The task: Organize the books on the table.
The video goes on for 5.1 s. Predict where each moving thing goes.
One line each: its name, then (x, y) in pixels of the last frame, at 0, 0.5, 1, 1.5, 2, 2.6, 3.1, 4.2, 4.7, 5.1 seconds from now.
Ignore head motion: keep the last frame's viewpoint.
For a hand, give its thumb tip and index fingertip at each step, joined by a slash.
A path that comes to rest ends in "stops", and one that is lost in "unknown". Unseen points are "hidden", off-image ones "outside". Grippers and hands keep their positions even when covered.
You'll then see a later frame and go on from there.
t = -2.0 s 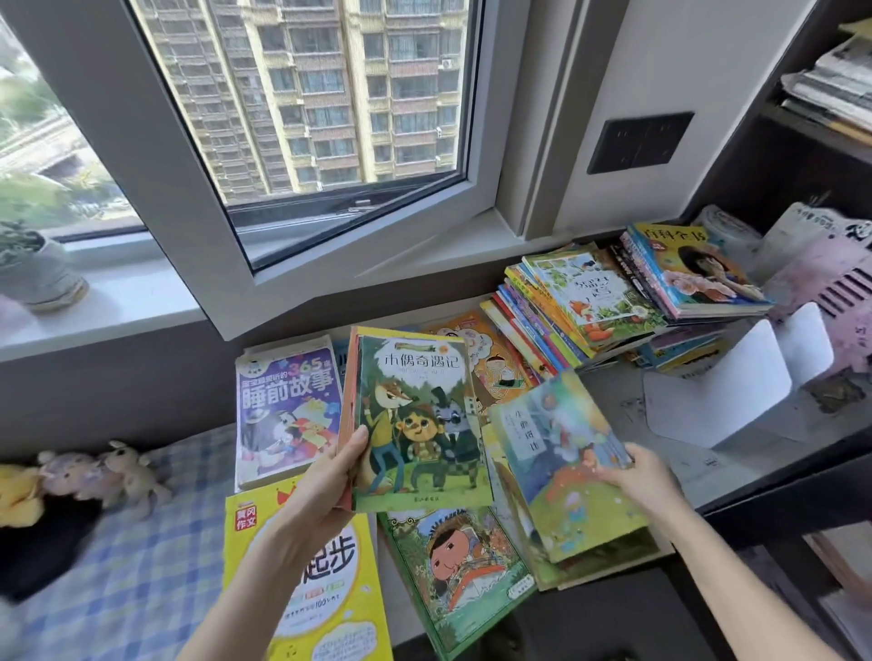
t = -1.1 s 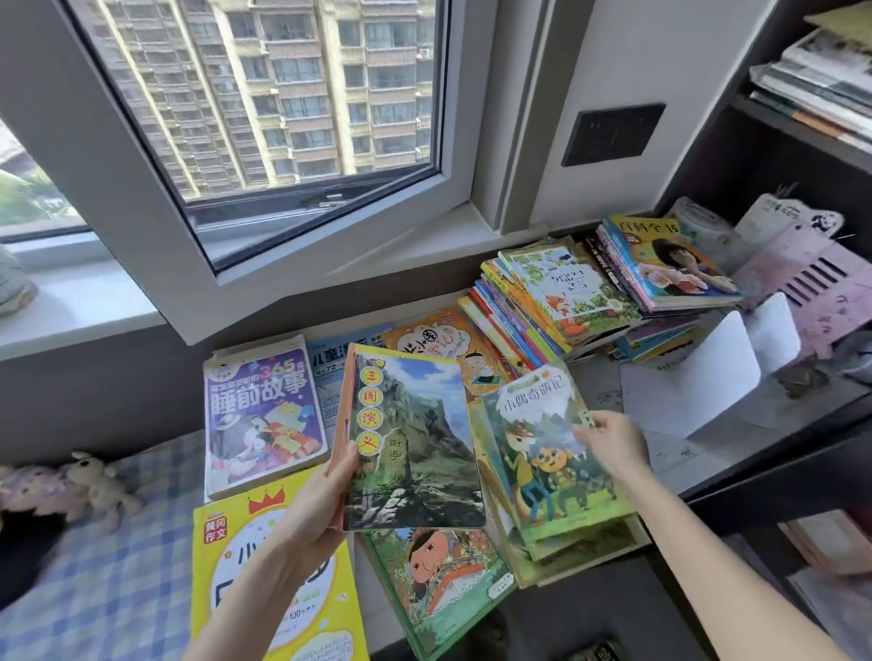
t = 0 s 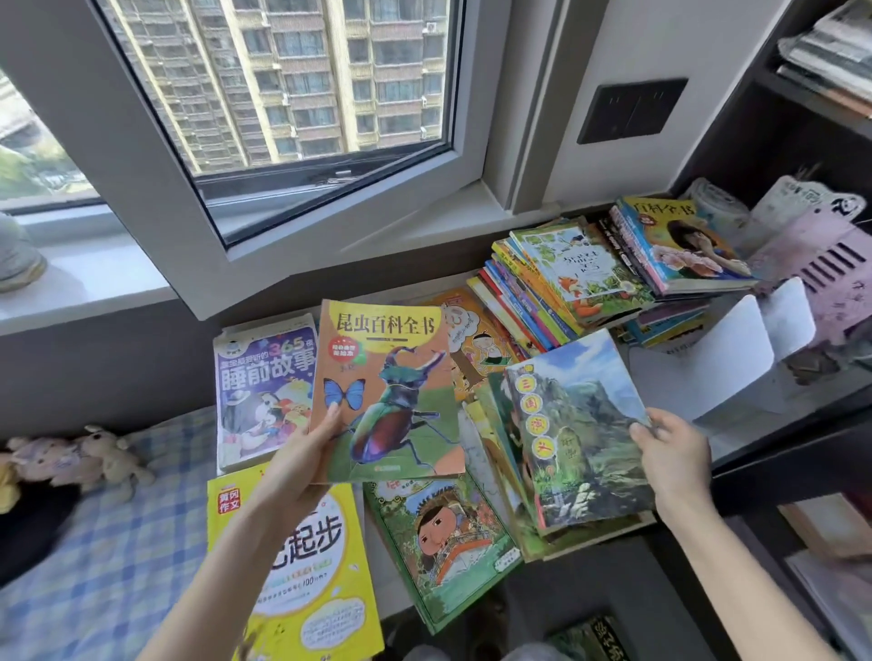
Three Kingdoms book with mountain cover: (579, 431) (544, 462) (558, 442) (566, 440) stops
insect encyclopedia with beetle cover: (387, 391) (292, 403) (384, 407) (563, 413) (612, 420) (592, 384) (706, 345) (717, 306) stops
white and green book with fox cover: (583, 273) (583, 273) (583, 273) (583, 273) (583, 273) (583, 273) (583, 273) (577, 261) (570, 274) (531, 338)
left hand: (348, 405)/(367, 408) (251, 421)/(277, 419) (345, 426)/(367, 426) (509, 451)/(517, 458) (536, 467)/(533, 478) (510, 407)/(511, 399) (515, 409)/(517, 416) (506, 344)/(500, 341) (537, 307)/(541, 324) (507, 357)/(507, 354)
right hand: (630, 428)/(632, 413) (582, 442)/(583, 426) (599, 435)/(605, 422) (564, 402)/(575, 405) (607, 410)/(592, 385) (580, 387)/(571, 372) (679, 327)/(667, 324) (604, 284)/(642, 265) (575, 324)/(584, 301) (580, 356)/(598, 323)

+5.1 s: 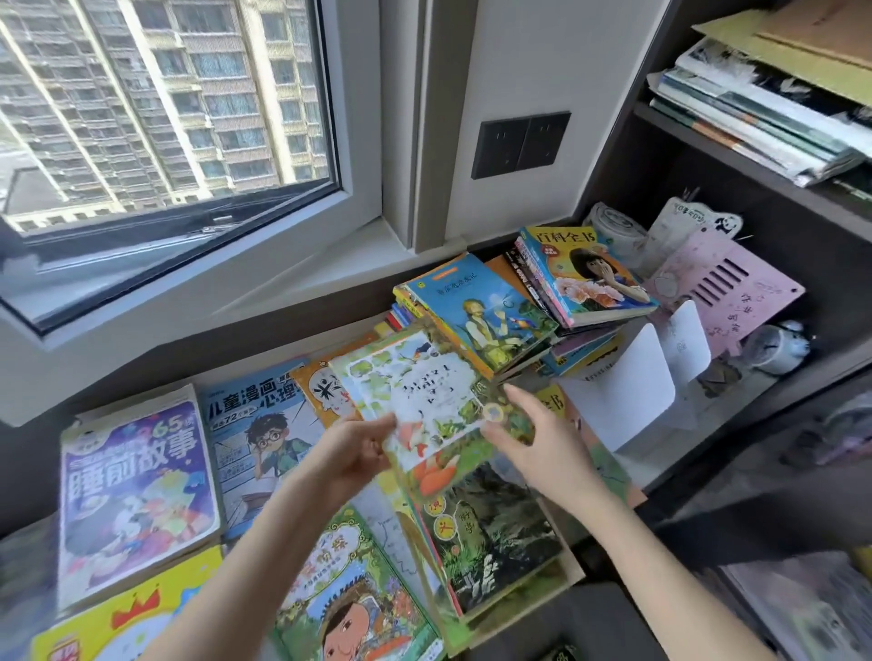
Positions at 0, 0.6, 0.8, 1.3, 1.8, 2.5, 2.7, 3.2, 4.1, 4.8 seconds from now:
white and green book with fox cover: (428, 402) (482, 507) (482, 507) (482, 507) hidden hidden hidden hidden hidden hidden
blue Robinson Crusoe book: (480, 311) (480, 311) (479, 305) (458, 418) (467, 506) (431, 538) (431, 538) (431, 538) hidden hidden
orange pigeon detective book: hidden hidden hidden (477, 312) (478, 315) (388, 408) (349, 440) (323, 424) (265, 392) (261, 396)
dark blue Little Prince book: hidden hidden hidden hidden hidden (462, 331) (462, 331) (466, 322) (412, 561) (383, 558)
pastel book with moon and trees: hidden hidden hidden hidden hidden hidden hidden hidden (463, 341) (427, 348)
left hand: (404, 425)/(405, 420) (396, 452)/(401, 461) (396, 429)/(398, 437) (415, 430)/(417, 428) (415, 507)/(412, 513) (376, 381)/(388, 397) (333, 440)/(325, 441) (297, 414)/(294, 417) (228, 378)/(228, 375) (221, 385)/(222, 383)
right hand: (478, 422)/(498, 377) (489, 378)/(523, 344) (464, 363)/(500, 326) (488, 565)/(484, 533) (457, 382)/(494, 335) (408, 457)/(417, 450) (361, 474)/(369, 479) (455, 381)/(493, 335) (441, 568)/(482, 578) (489, 376)/(495, 387)

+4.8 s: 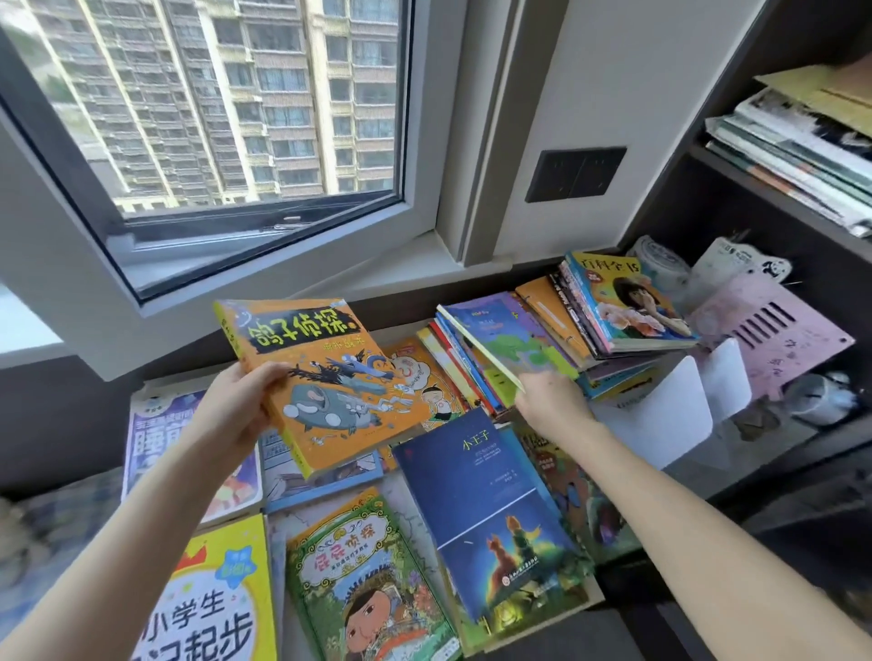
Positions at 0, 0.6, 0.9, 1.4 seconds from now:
orange pigeon detective book: (327, 377) (340, 376) (344, 375) (338, 346)
pastel book with moon and trees: (484, 349) (448, 538) (446, 514) (446, 514)
purple and lime book with doghouse: (515, 341) (515, 341) (512, 343) (474, 468)
left hand: (292, 364)/(293, 361) (304, 360)/(304, 360) (305, 362)/(307, 361) (302, 334)/(301, 338)
right hand: (529, 387)/(534, 399) (464, 478)/(504, 498) (510, 400)/(525, 377) (537, 576)/(529, 575)

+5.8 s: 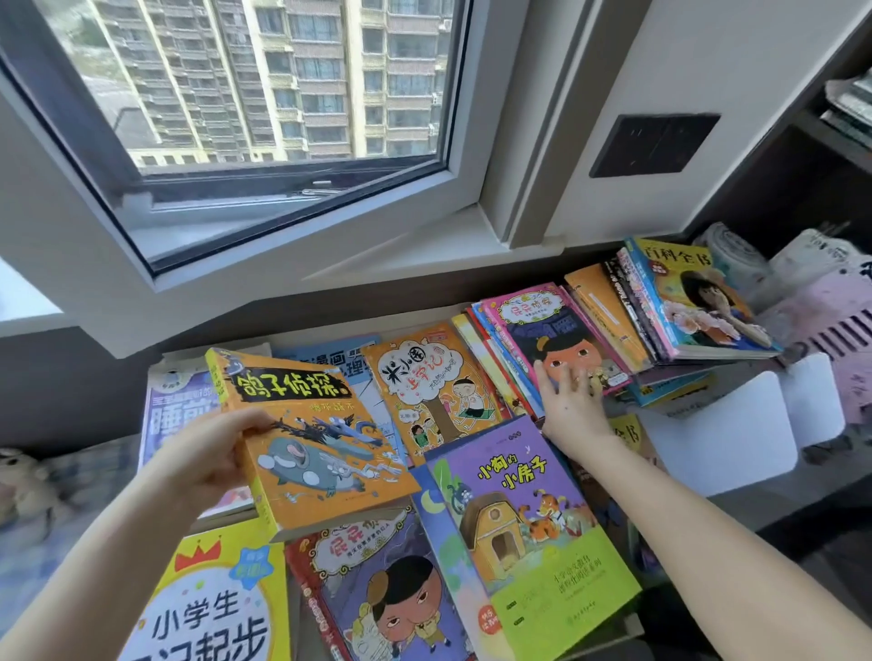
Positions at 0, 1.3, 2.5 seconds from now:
orange pigeon detective book: (313, 439) (110, 474) (201, 475)
pink and blue detective books: (556, 341) (390, 497) (389, 595)
left hand: (276, 423)/(276, 427) (50, 463)/(37, 472) (148, 459)/(139, 464)
right hand: (537, 419)/(541, 358) (396, 614)/(401, 573) (376, 656)/(356, 583)

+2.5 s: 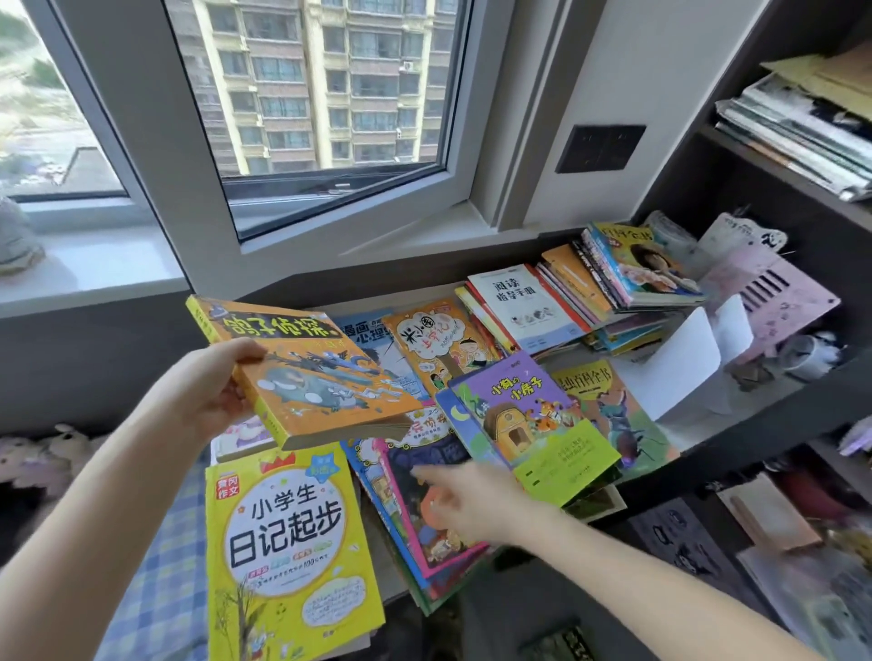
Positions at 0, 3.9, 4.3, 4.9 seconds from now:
orange pigeon detective book: (307, 365) hidden hidden (462, 422)
red soldier book with yellow booklets: hidden (553, 268) (552, 311) (549, 403)
right hand: (436, 495)/(413, 455) (577, 287)/(589, 285) unknown

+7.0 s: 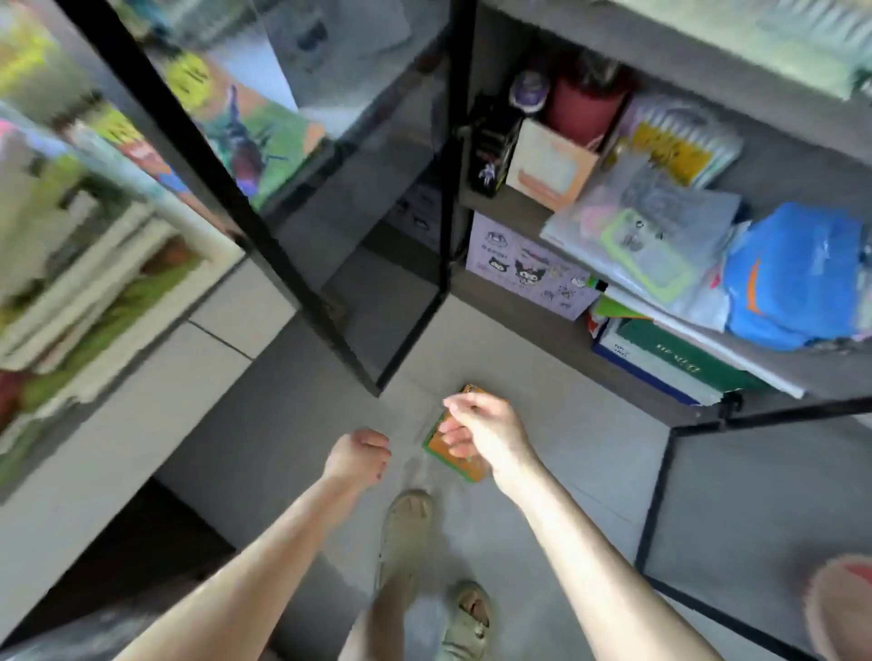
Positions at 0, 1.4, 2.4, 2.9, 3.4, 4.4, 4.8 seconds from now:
left hand: (377, 460)/(390, 452) outside outside outside outside outside outside
right hand: (450, 408)/(443, 408) outside outside outside outside outside outside

